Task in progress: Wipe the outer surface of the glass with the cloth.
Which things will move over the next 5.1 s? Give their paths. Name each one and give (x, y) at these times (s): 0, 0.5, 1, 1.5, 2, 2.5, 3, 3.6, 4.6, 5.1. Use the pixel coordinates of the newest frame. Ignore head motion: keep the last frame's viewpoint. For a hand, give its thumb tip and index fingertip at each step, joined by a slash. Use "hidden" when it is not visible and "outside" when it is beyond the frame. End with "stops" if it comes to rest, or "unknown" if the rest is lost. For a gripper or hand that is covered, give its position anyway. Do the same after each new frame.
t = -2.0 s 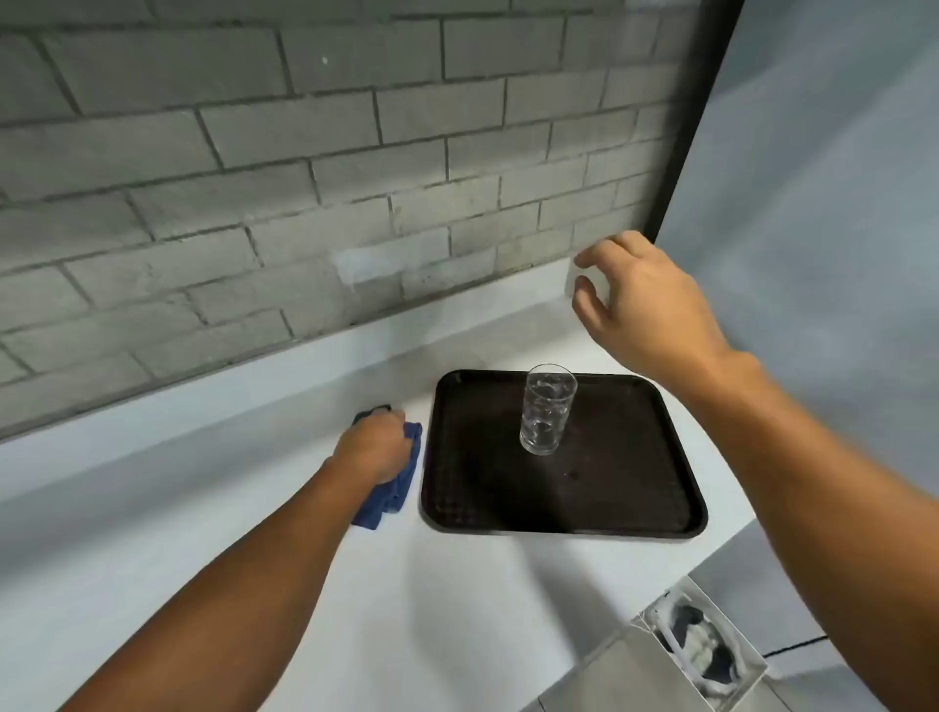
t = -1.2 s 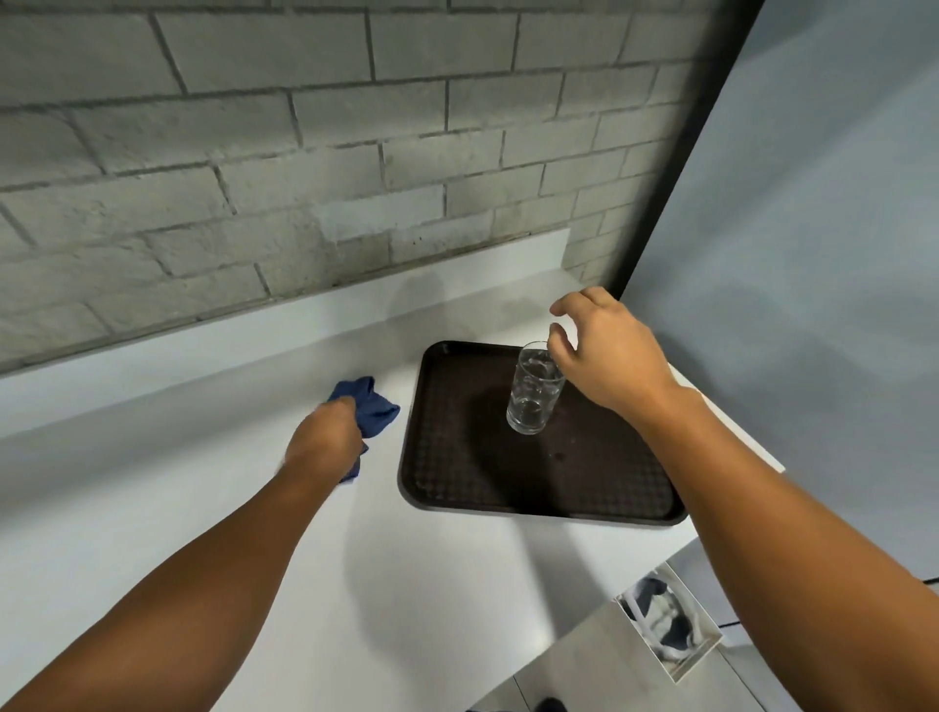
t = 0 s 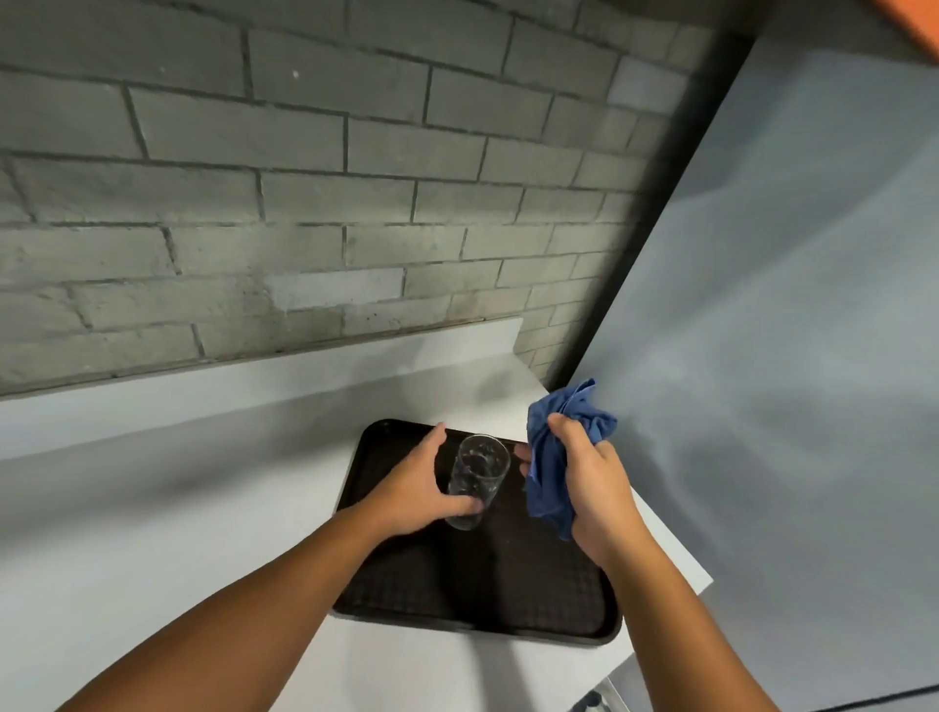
blue cloth: (558, 448) (566, 455) (554, 377) (563, 351) (535, 355) (551, 350) (551, 364) (529, 375) (520, 370) (567, 361)
clear drinking glass: (475, 479) (471, 468) (510, 397) (516, 399) (497, 377) (500, 366) (496, 387) (483, 380) (491, 386) (515, 377)
left hand: (482, 513)/(441, 430) (492, 478)/(466, 453) (532, 375)/(527, 369) (532, 373)/(512, 346) (511, 363)/(506, 341) (506, 347)/(506, 332) (479, 351)/(508, 368) (479, 346)/(499, 358) (498, 350)/(509, 352) (520, 345)/(523, 355)
right hand: (550, 421)/(531, 430) (557, 444)/(545, 463) (527, 391)/(571, 335) (545, 371)/(562, 319) (520, 384)/(541, 323) (528, 374)/(548, 312) (527, 387)/(545, 324) (512, 414)/(521, 351) (509, 397)/(524, 335) (528, 385)/(556, 321)

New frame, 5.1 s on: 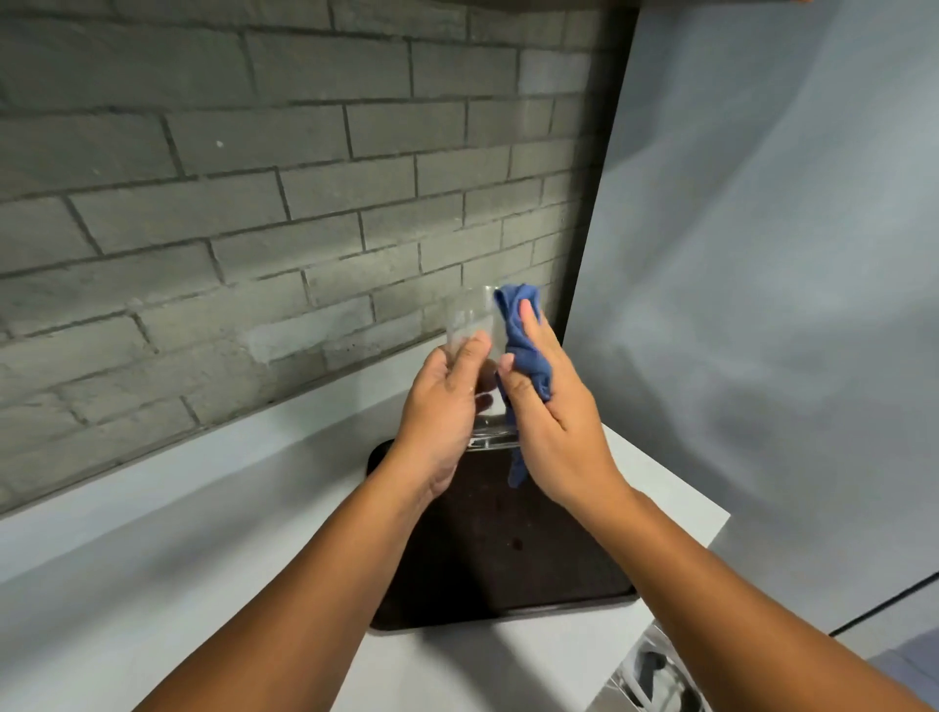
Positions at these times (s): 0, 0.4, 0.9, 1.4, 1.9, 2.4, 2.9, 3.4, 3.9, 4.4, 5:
blue cloth: (522, 344) (488, 374) (518, 352) (489, 381) (490, 376) (534, 355) (528, 357) (523, 390) (529, 402) (531, 355) (515, 359)
clear drinking glass: (483, 370) (468, 385) (480, 389) (468, 398) (480, 404) (496, 382) (489, 394) (480, 394) (495, 388) (490, 381) (477, 384)
left hand: (479, 340)/(488, 348) (463, 345)/(484, 352) (505, 361)/(512, 371) (471, 367)/(483, 378) (474, 365)/(499, 377) (495, 355)/(498, 364) (489, 369)/(497, 375) (523, 378)/(483, 371) (516, 372)/(482, 367) (508, 367)/(483, 367) (501, 364)/(472, 374)
right hand: (492, 374)/(505, 311) (483, 389)/(490, 327) (500, 362)/(504, 312) (489, 401)/(491, 340) (497, 406)/(485, 341) (508, 380)/(522, 313) (513, 374)/(524, 319) (511, 378)/(517, 327) (524, 367)/(523, 325) (531, 355)/(527, 312) (513, 370)/(516, 318)

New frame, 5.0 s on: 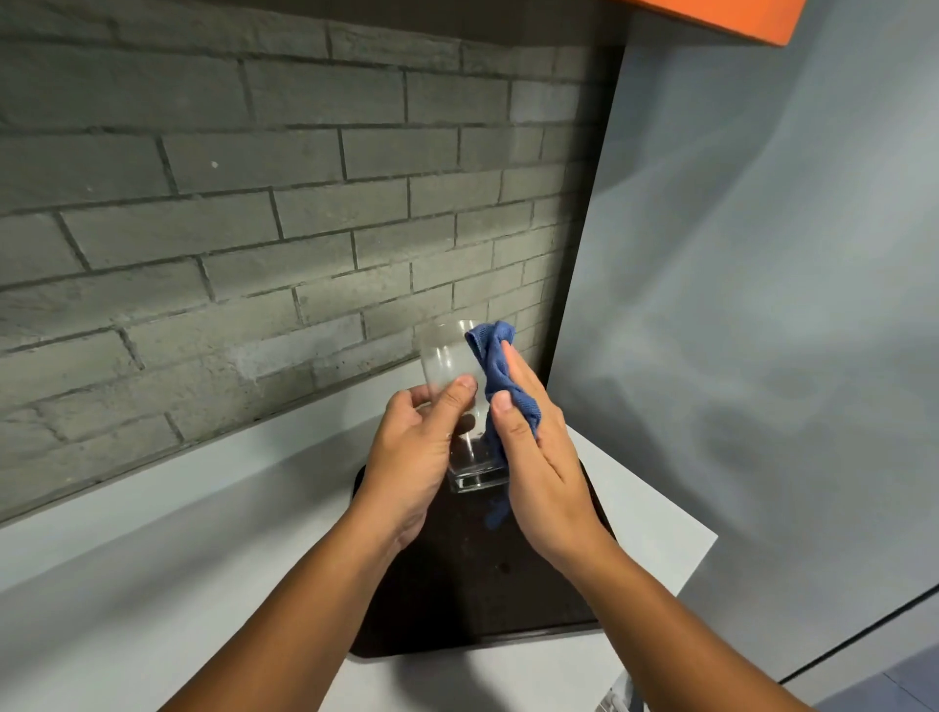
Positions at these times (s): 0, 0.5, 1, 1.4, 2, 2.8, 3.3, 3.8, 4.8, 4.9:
blue cloth: (502, 382) (510, 376) (514, 413) (524, 392) (524, 409) (510, 407) (510, 411) (471, 384) (471, 386) (494, 377)
clear drinking glass: (464, 405) (473, 405) (484, 409) (484, 395) (491, 416) (472, 404) (475, 402) (473, 425) (457, 415) (463, 408)
left hand: (487, 387)/(460, 394) (498, 397)/(474, 389) (497, 401)/(477, 390) (503, 377)/(469, 369) (516, 399)/(471, 369) (486, 383)/(467, 380) (482, 382)/(469, 383) (477, 390)/(491, 404) (472, 392)/(481, 403) (478, 393)/(483, 404)
right hand: (499, 393)/(503, 340) (509, 380)/(509, 332) (518, 375)/(498, 352) (546, 356)/(526, 335) (530, 373)/(524, 342) (508, 381)/(505, 335) (508, 382)/(506, 334) (485, 405)/(480, 352) (475, 417)/(480, 359) (485, 402)/(492, 351)

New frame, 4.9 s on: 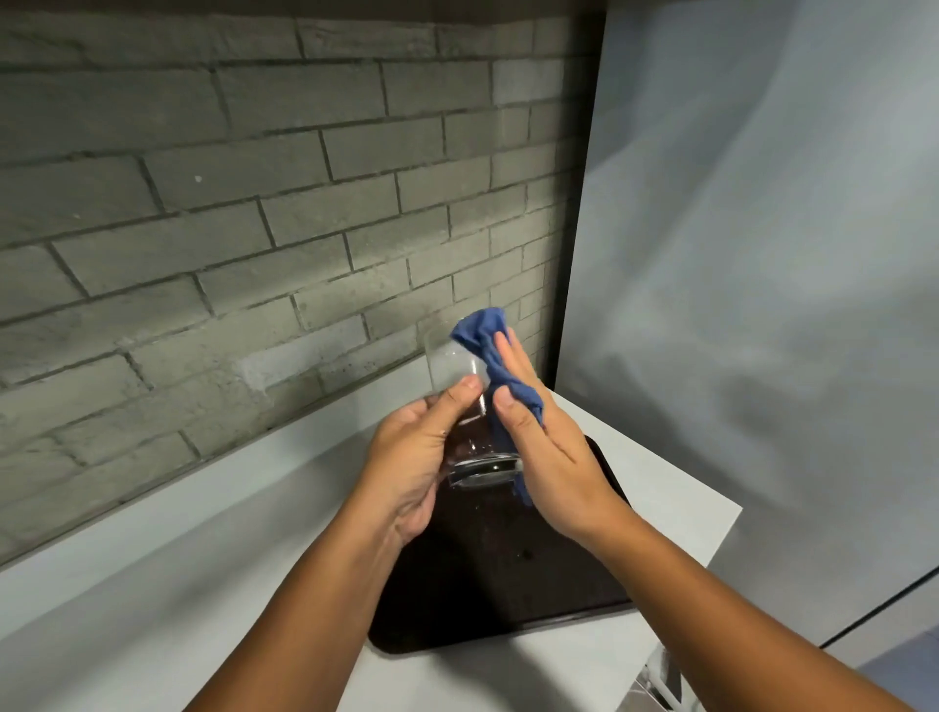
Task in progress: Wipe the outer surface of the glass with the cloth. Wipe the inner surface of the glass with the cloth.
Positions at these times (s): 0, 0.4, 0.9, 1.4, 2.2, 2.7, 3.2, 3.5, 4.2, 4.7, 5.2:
blue cloth: (496, 367) (507, 369) (501, 375) (507, 376) (513, 396) (516, 380) (506, 383) (506, 384) (490, 384) (503, 396) (516, 493)
clear drinking glass: (468, 401) (474, 406) (475, 412) (473, 425) (483, 414) (486, 399) (469, 401) (470, 411) (467, 414) (475, 427) (478, 377)
left hand: (481, 385)/(489, 395) (487, 384)/(490, 399) (496, 397)/(492, 403) (494, 416)/(487, 415) (511, 419)/(502, 410) (511, 402)/(484, 376) (494, 396)/(478, 384) (489, 409)/(470, 393) (477, 396)/(494, 393) (500, 413)/(495, 407) (513, 419)/(453, 357)
right hand: (488, 393)/(492, 341) (491, 390)/(499, 332) (508, 396)/(508, 339) (491, 401)/(506, 341) (513, 392)/(508, 345) (513, 401)/(509, 343) (500, 408)/(491, 353) (498, 402)/(493, 348) (483, 419)/(476, 360) (505, 411)/(486, 367) (540, 398)/(472, 412)

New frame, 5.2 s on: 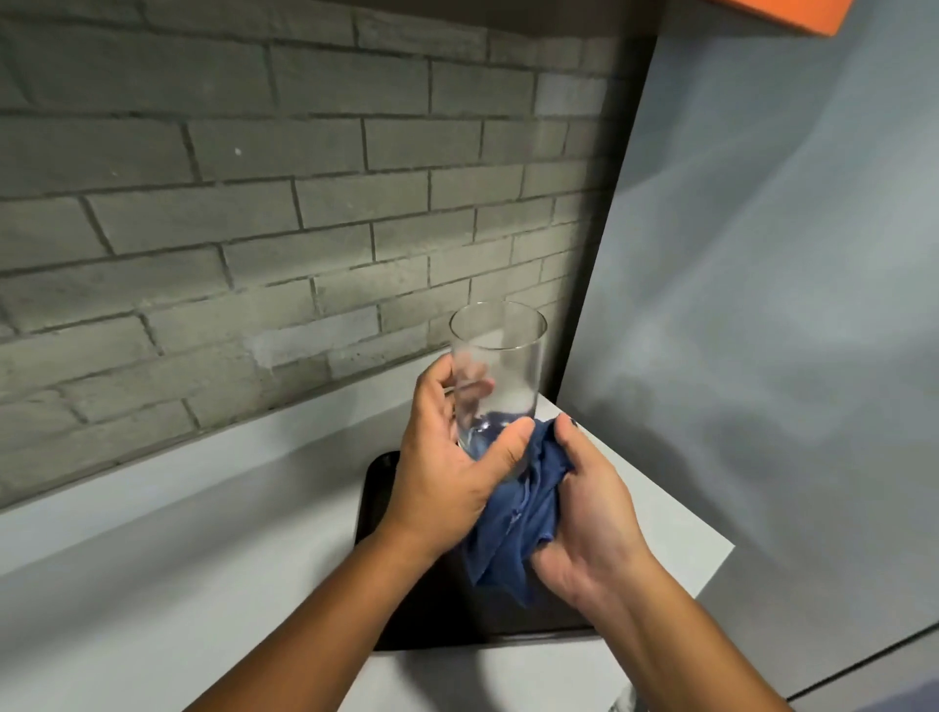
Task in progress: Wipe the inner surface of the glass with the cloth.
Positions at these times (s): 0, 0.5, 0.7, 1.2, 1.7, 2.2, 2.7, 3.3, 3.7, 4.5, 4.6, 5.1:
blue cloth: (518, 502) (524, 484) (523, 413) (485, 400) (491, 388) (511, 411) (508, 419) (522, 458) (510, 451) (500, 448) (504, 461) (513, 463)
clear drinking glass: (496, 382) (486, 397) (464, 404) (467, 438) (479, 426) (481, 432) (474, 434) (483, 431) (473, 439) (453, 415) (466, 415) (477, 436)
left hand: (527, 428)/(473, 358) (509, 423)/(460, 369) (482, 415)/(449, 379) (472, 415)/(494, 412) (483, 408)/(491, 405) (487, 416)/(486, 423) (487, 419)/(485, 426) (495, 422)/(482, 418) (478, 407)/(477, 431) (471, 386)/(473, 406) (472, 389)/(479, 406) (493, 418)/(474, 432)
right hand: (553, 410)/(483, 416) (536, 406)/(499, 399) (504, 437)/(511, 377) (482, 456)/(471, 390) (485, 430)/(488, 370) (494, 431)/(503, 374) (489, 440)/(498, 382) (510, 425)/(515, 376) (500, 425)/(507, 379) (496, 430)/(498, 384) (501, 425)/(492, 392) (516, 418)/(505, 381)

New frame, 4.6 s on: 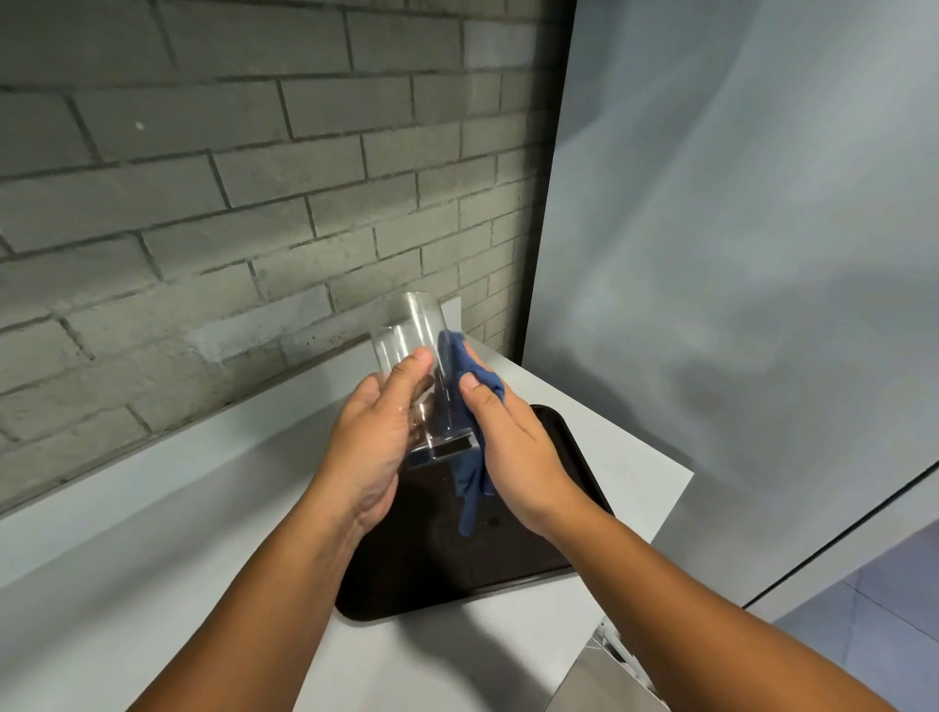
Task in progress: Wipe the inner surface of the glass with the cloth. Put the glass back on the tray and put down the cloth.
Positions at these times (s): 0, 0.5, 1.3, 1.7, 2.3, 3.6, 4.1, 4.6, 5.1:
blue cloth: (467, 418) (476, 420) (502, 442) (553, 443) (536, 432) (425, 408) (366, 471) (238, 607) (274, 608)
clear drinking glass: (424, 379) (437, 398) (424, 371) (445, 440) (454, 464) (446, 488) stops
left hand: (427, 352)/(438, 370) (450, 378)/(436, 396) (448, 389)/(410, 360) (469, 456)/(434, 436) (478, 491)/(437, 457) (402, 392)/(439, 394) (335, 456)/(347, 435) (240, 553)/(230, 558) (269, 536)/(254, 515)
right hand: (459, 383)/(448, 353) (473, 375)/(460, 341) (525, 376)/(494, 378) (568, 378)/(549, 381) (545, 398)/(536, 382) (443, 398)/(430, 345) (389, 454)/(370, 368) (404, 475)/(364, 435) (387, 450)/(366, 410)

